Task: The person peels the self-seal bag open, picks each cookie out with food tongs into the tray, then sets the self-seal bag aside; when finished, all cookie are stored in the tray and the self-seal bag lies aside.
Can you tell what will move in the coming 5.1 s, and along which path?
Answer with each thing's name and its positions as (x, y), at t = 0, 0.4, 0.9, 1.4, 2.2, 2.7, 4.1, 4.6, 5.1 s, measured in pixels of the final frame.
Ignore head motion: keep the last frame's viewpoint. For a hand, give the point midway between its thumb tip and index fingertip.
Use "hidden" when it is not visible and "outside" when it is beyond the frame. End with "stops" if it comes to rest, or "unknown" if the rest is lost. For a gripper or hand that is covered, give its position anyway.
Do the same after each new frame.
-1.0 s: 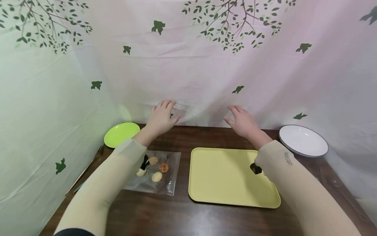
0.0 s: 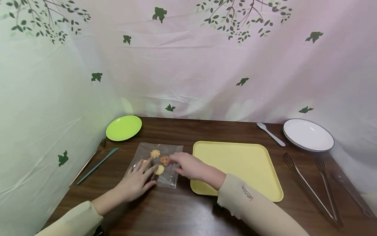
left hand: (159, 175) (161, 176) (162, 175) (164, 175) (164, 174) (165, 174) (165, 175) (167, 169) (171, 170)
right hand: (172, 169) (171, 187) (173, 187) (172, 186) (171, 181) (175, 179) (184, 177) (176, 172) (179, 173)

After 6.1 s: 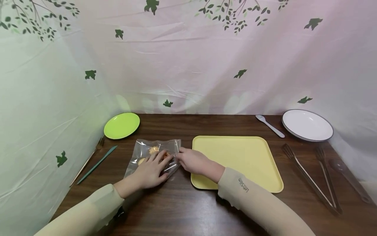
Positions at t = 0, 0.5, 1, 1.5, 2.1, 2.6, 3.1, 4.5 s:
right hand: (180, 162) (178, 157) (181, 160) (185, 154) (181, 152) (184, 148) (181, 149) (186, 147)

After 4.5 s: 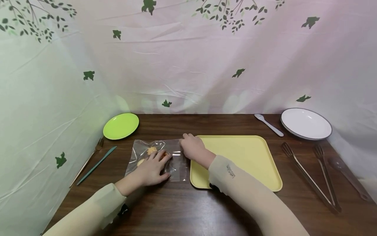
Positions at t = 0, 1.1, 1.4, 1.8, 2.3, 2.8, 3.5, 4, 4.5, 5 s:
metal food tongs: (316, 176) (316, 176) (316, 176) (316, 176) (316, 176) (316, 176) (313, 175) (314, 174) (312, 171) (301, 161)
left hand: (173, 166) (163, 160) (154, 161) (153, 164) (152, 164) (155, 164) (162, 162) (159, 167) (156, 162) (155, 159)
right hand: (185, 147) (186, 173) (185, 176) (188, 179) (256, 171) (328, 168) (324, 173) (323, 172) (328, 173) (311, 165)

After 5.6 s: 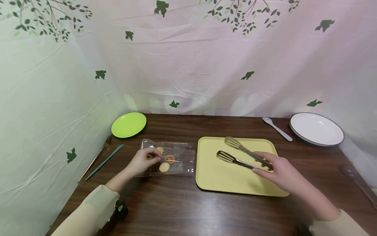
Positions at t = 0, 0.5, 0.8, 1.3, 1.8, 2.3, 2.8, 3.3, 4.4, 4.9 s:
metal food tongs: (252, 161) (223, 158) (213, 158) (201, 158) (194, 157) (194, 157) (197, 156) (196, 156) (232, 149) (236, 150)
brown pretzel-shaped cookie: (170, 159) (170, 159) (170, 159) (170, 159) (172, 158) (171, 158) (175, 157) (175, 157) (210, 143) (215, 143)
right hand: (257, 163) (227, 161) (218, 160) (204, 159) (197, 158) (197, 159) (200, 159) (199, 159) (236, 152) (240, 153)

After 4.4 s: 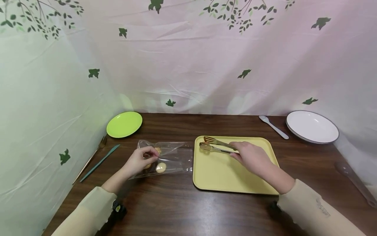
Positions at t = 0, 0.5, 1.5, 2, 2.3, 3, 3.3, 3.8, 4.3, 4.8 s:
metal food tongs: (229, 148) (232, 149) (209, 156) (194, 161) (187, 161) (185, 163) (188, 163) (202, 158) (221, 155) (245, 152)
pale round cookie: (161, 168) (161, 168) (161, 168) (161, 168) (161, 168) (163, 168) (166, 165) (178, 159) (196, 153) (220, 147)
right hand: (233, 151) (236, 152) (212, 158) (198, 162) (191, 163) (188, 165) (192, 163) (206, 159) (226, 157) (251, 155)

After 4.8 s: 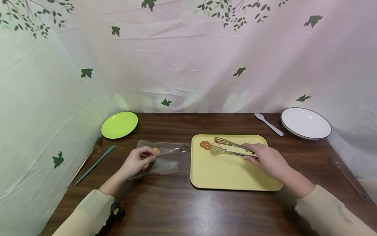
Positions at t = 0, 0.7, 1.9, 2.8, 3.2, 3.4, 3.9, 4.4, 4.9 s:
metal food tongs: (241, 150) (250, 149) (206, 160) (179, 154) (175, 153) (176, 153) (175, 153) (179, 154) (195, 154)
pale round cookie: (217, 146) (228, 143) stops
golden flower-shaped cookie: (156, 151) (156, 151) (156, 151) (156, 151) (155, 152) (155, 153) (154, 154) (156, 155) (172, 155)
right hand: (247, 153) (257, 151) (211, 161) (182, 153) (178, 154) (179, 154) (176, 155) (180, 155) (200, 156)

